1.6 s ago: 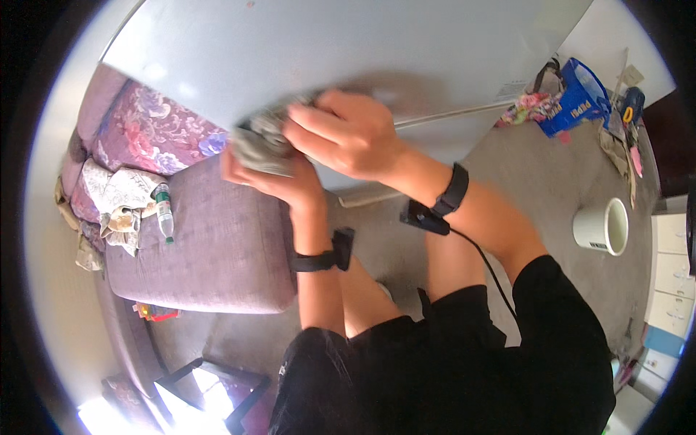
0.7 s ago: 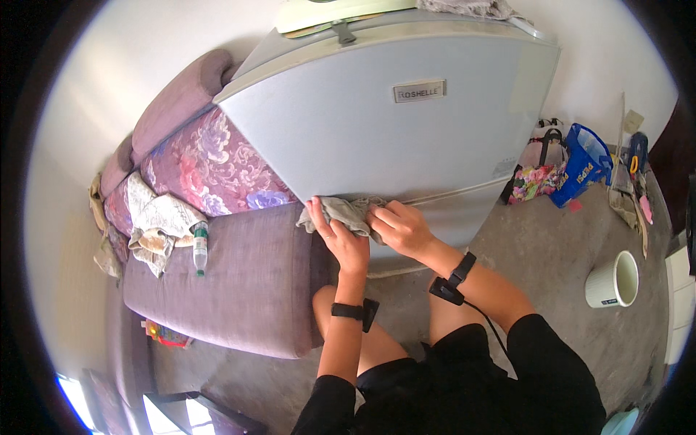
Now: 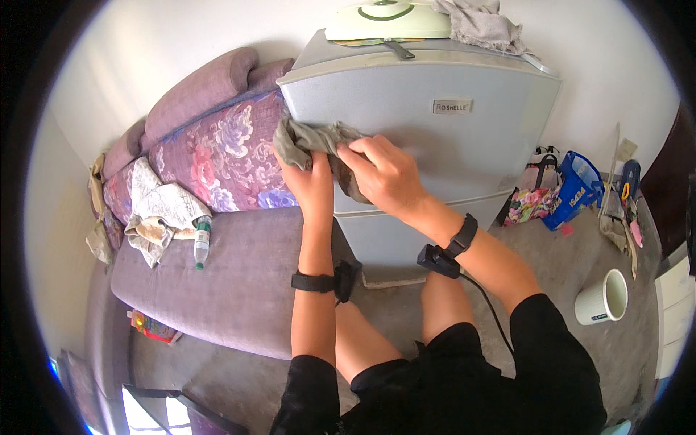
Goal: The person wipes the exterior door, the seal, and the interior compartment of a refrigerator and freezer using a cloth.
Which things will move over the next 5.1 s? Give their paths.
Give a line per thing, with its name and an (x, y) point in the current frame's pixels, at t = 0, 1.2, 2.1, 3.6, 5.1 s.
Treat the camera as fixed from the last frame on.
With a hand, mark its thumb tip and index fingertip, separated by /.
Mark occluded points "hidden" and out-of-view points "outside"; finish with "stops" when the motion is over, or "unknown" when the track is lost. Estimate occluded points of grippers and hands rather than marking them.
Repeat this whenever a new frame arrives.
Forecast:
grey-green cleaning cloth: (315, 144) (321, 189) (343, 221) (344, 226) (346, 323)
silver lower refrigerator door: (402, 241) (402, 241) (402, 241) (402, 241) (420, 255)
left hand: (312, 138)/(288, 123) (325, 188)/(316, 174) (350, 227)/(333, 210) (342, 221)/(330, 207) (352, 326)/(342, 315)
right hand: (357, 159)/(345, 146) (342, 180)/(331, 173) (370, 232)/(364, 225) (371, 237)/(364, 211) (369, 305)/(361, 296)

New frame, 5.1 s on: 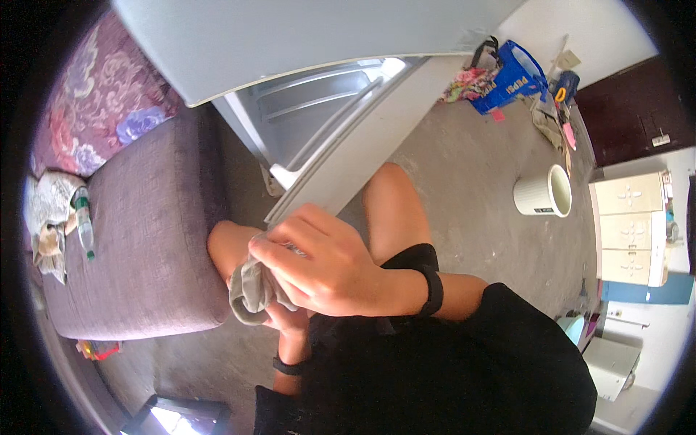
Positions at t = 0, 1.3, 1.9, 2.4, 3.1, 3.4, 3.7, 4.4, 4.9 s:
grey-green cleaning cloth: (257, 285) (333, 150) (192, 211) (392, 88) (389, 154) (430, 68) (442, 69) (420, 71) (458, 74)
silver lower refrigerator door: (359, 147) (357, 161) (374, 137) (356, 166) (393, 186) (387, 174) (389, 177) (381, 171) (423, 189)
left hand: (268, 279)/(250, 263) (314, 176)/(298, 144) (183, 226)/(176, 195) (364, 118)/(353, 85) (360, 196)/(367, 142) (424, 104)/(409, 77) (446, 111)/(434, 70) (431, 128)/(422, 77) (473, 132)/(459, 78)
right hand: (283, 252)/(264, 244) (384, 131)/(387, 123) (239, 236)/(246, 225) (424, 74)/(432, 70) (429, 137)/(437, 127) (448, 62)/(468, 59) (455, 62)/(467, 61) (431, 62)/(450, 63) (460, 61)/(455, 56)

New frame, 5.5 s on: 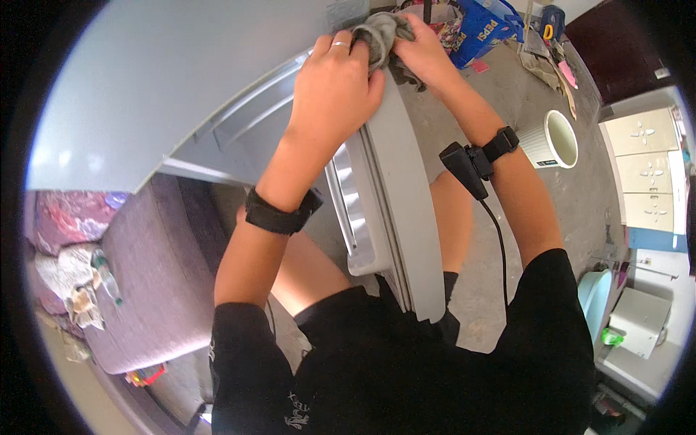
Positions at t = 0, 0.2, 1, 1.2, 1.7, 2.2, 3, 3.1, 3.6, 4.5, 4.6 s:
grey-green cleaning cloth: (383, 39) (402, 71) (410, 72) (405, 75) (402, 180) (384, 254) (342, 311) (344, 308) (364, 303) (342, 316) (340, 317)
silver lower refrigerator door: (394, 190) (404, 194) (403, 201) (401, 212) (363, 215) (344, 209) (330, 233) (333, 232) (349, 219) (335, 228) (335, 229)
left hand: (371, 69)/(359, 60) (382, 104)/(374, 90) (378, 120)/(381, 103) (367, 121)/(371, 107) (371, 222)/(374, 203) (352, 293)/(359, 266) (339, 297)/(329, 280) (346, 293)/(338, 275) (371, 300)/(368, 277) (363, 321)/(354, 290) (361, 320)/(354, 290)
right hand: (380, 34)/(388, 22) (409, 70)/(408, 52) (411, 54)/(417, 42) (412, 54)/(412, 46) (399, 143)/(412, 135) (381, 211)/(390, 206) (343, 354)/(338, 352) (344, 350)/(340, 349) (353, 356)/(358, 348) (341, 366)/(347, 351) (340, 375)/(346, 353)

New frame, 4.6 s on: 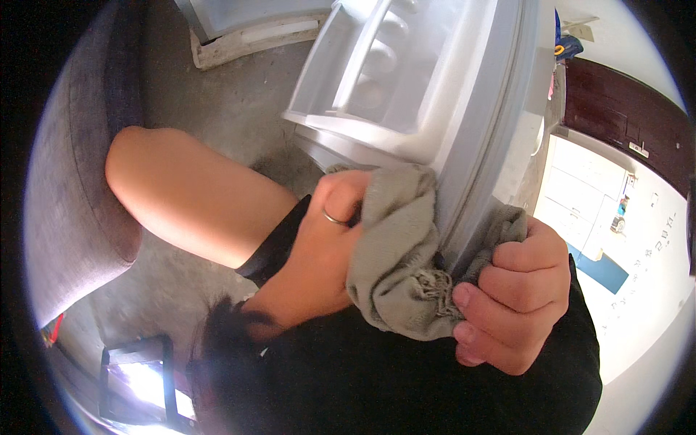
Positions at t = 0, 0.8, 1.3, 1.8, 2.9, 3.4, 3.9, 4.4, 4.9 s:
grey-green cleaning cloth: (402, 252) (401, 281) (447, 278) (495, 168) outside (511, 42) (458, 246) (303, 254) (250, 221)
silver lower refrigerator door: (444, 109) (471, 67) (494, 91) (537, 57) (490, 68) (507, 82) (533, 50) (489, 28) (392, 96)
left hand: (401, 256)/(406, 208) (355, 277)/(371, 228) (383, 292)/(399, 259) (468, 130)/(465, 111) outside (462, 38)/(450, 25) (392, 262)/(411, 225) (221, 262)/(210, 197) (228, 225)/(224, 185)
right hand: (458, 359)/(468, 322) (457, 319)/(477, 298) (502, 266)/(513, 245) (501, 248)/(516, 234) (547, 41)/(578, 44) (558, 51)/(564, 52) (517, 237)/(538, 222) (416, 250)/(438, 250) (336, 289)/(325, 303)

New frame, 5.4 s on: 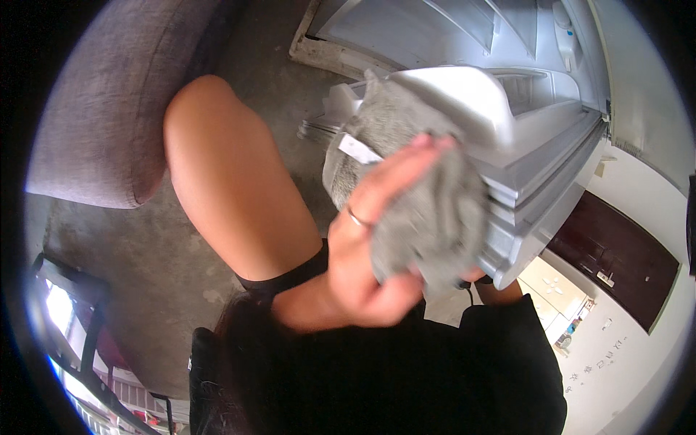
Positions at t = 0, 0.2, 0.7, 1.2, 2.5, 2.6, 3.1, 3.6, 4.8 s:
grey-green cleaning cloth: (419, 190) (396, 200) (386, 201) (449, 208) (334, 132) (333, 123) (308, 141) (348, 69) (327, 132)
silver lower refrigerator door: (484, 163) (474, 161) (479, 145) (471, 138) (466, 125) (465, 115) (457, 145) (444, 36) (455, 133)
left hand: (411, 243)/(439, 192) (406, 275)/(417, 204) (441, 247)/(438, 195) (482, 273)/(497, 222) (315, 124)/(332, 111) (314, 115)/(331, 103) (283, 117)/(295, 118) (309, 59)/(312, 41) (304, 127)/(307, 116)
right hand: (411, 246)/(419, 246) (412, 236)/(421, 231) (417, 229)/(431, 221) (451, 246)/(467, 231) (369, 200)/(379, 169) (358, 196)/(376, 155) (319, 161)/(326, 146) (386, 102)/(393, 89) (349, 149)/(361, 137)

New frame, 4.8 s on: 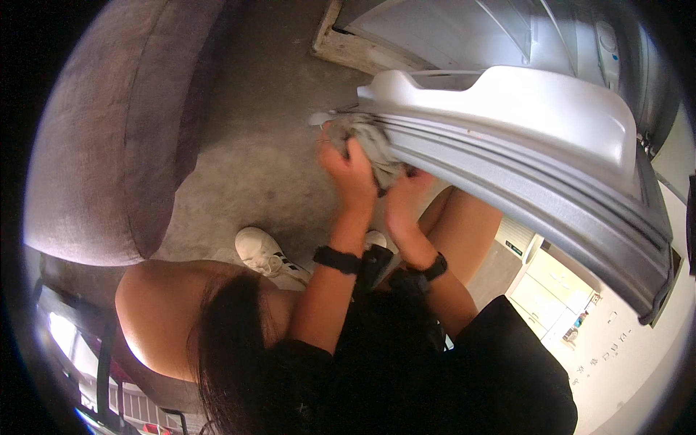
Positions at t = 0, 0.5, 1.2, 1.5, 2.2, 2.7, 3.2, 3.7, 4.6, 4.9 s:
grey-green cleaning cloth: (370, 144) (376, 117) (393, 111) (366, 106) (388, 96) (414, 132) (327, 121) (401, 116) (679, 232) (645, 160)
silver lower refrigerator door: (517, 158) (503, 121) (505, 124) (504, 111) (532, 124) (518, 156) (513, 170) (542, 137) (601, 139) (628, 167)
left hand: (347, 138)/(349, 123) (365, 120)/(368, 103) (380, 117)/(389, 99) (353, 113)/(331, 93) (375, 103)/(391, 83) (390, 141)/(407, 116) (322, 122)/(324, 111) (396, 134)/(416, 93) unknown
right hand: (393, 163)/(405, 148) (386, 137)/(399, 119) (401, 142)/(412, 124) (395, 128)/(403, 110) (400, 137)/(404, 118) (403, 170)/(412, 149) (345, 144)/(345, 140) (421, 151)/(438, 139) (627, 269)/(663, 247) (626, 168)/(642, 185)

